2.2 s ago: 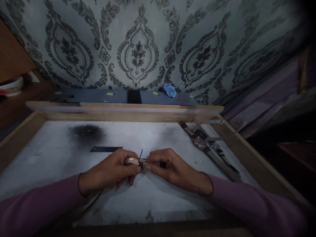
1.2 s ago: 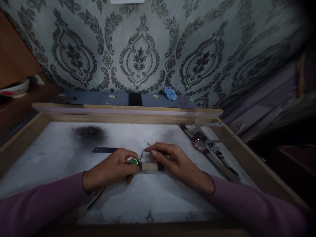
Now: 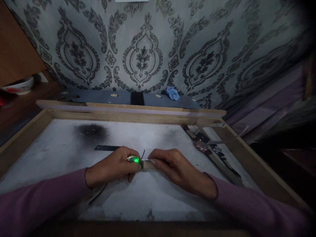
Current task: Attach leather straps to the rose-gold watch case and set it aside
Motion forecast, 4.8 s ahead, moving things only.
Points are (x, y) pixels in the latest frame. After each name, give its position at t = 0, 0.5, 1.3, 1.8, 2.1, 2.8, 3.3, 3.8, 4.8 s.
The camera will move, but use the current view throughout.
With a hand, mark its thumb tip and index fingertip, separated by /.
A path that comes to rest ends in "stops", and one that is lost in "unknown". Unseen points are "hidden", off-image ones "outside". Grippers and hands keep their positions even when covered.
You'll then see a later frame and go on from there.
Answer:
thin metal spring bar tool: (149, 160) (149, 161) (149, 161) (148, 162) (148, 161) (154, 148) (147, 156) (147, 158) (149, 153)
right hand: (150, 160)/(149, 168) (150, 160)/(149, 168) (151, 160)/(148, 167) (151, 162)/(147, 169) (150, 161)/(146, 167) (158, 151)/(148, 147) (147, 166)/(146, 169) (145, 165)/(145, 172) (148, 157)/(146, 164)

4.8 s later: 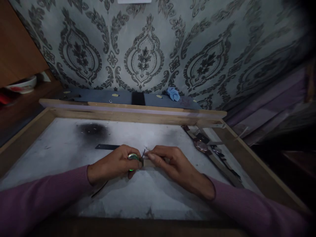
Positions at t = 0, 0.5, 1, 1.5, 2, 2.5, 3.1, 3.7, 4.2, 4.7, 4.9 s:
thin metal spring bar tool: (150, 153) (149, 158) (147, 159) (146, 160) (146, 160) (146, 159) (153, 152) (152, 156) stops
right hand: (148, 156)/(146, 163) (152, 157)/(148, 160) (150, 160)/(143, 161) (151, 161)/(144, 165) (151, 162)/(144, 168) (150, 160)/(143, 165) (154, 153)/(152, 157) (152, 158)/(150, 161) stops

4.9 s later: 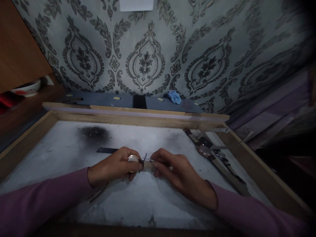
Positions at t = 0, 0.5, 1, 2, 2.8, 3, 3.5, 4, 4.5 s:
thin metal spring bar tool: (153, 161) (152, 161) (150, 163) (148, 165) stops
left hand: (144, 168)/(139, 170) (145, 169)/(139, 172) (143, 170)/(139, 172) (142, 173)/(139, 176) (142, 175)/(139, 178) (143, 175)/(139, 178) (143, 173)/(138, 175) stops
right hand: (155, 163)/(153, 167) (154, 163)/(152, 167) (153, 165)/(145, 166) (156, 169)/(148, 176) (168, 177)/(154, 182) (167, 176)/(154, 181) (155, 167)/(142, 169) (158, 169)/(143, 172) (155, 166)/(141, 166)

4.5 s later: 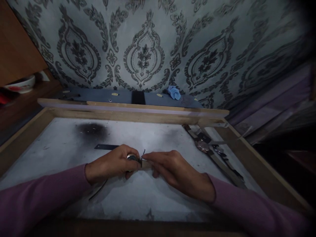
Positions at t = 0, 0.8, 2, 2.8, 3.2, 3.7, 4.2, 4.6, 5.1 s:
thin metal spring bar tool: (145, 160) (145, 161) (148, 159) (148, 161) (150, 160) (150, 159) (151, 156) (153, 159) (156, 162)
right hand: (153, 162)/(139, 162) (153, 163)/(140, 165) (146, 162)/(142, 163) (147, 164)/(142, 165) (147, 162)/(143, 159) (147, 161)/(143, 158) (153, 154)/(143, 153) (146, 165)/(143, 165) (143, 163)/(141, 169)

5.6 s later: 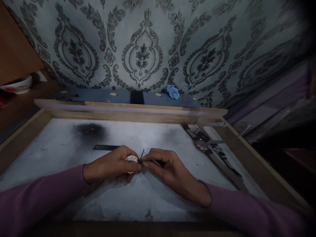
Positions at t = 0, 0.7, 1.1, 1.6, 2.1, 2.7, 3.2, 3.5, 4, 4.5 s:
left hand: (142, 168)/(133, 175) (138, 171)/(136, 170) (137, 172)/(137, 170) (137, 173)/(136, 170) (138, 173)/(137, 171) (138, 170)/(136, 166) stops
right hand: (142, 163)/(138, 168) (141, 160)/(139, 164) (141, 159)/(141, 163) (141, 160)/(142, 164) (142, 163)/(143, 166) (143, 162)/(142, 166) (143, 162)/(142, 165) (143, 161)/(141, 165) (143, 161)/(139, 161) (144, 160)/(139, 160)

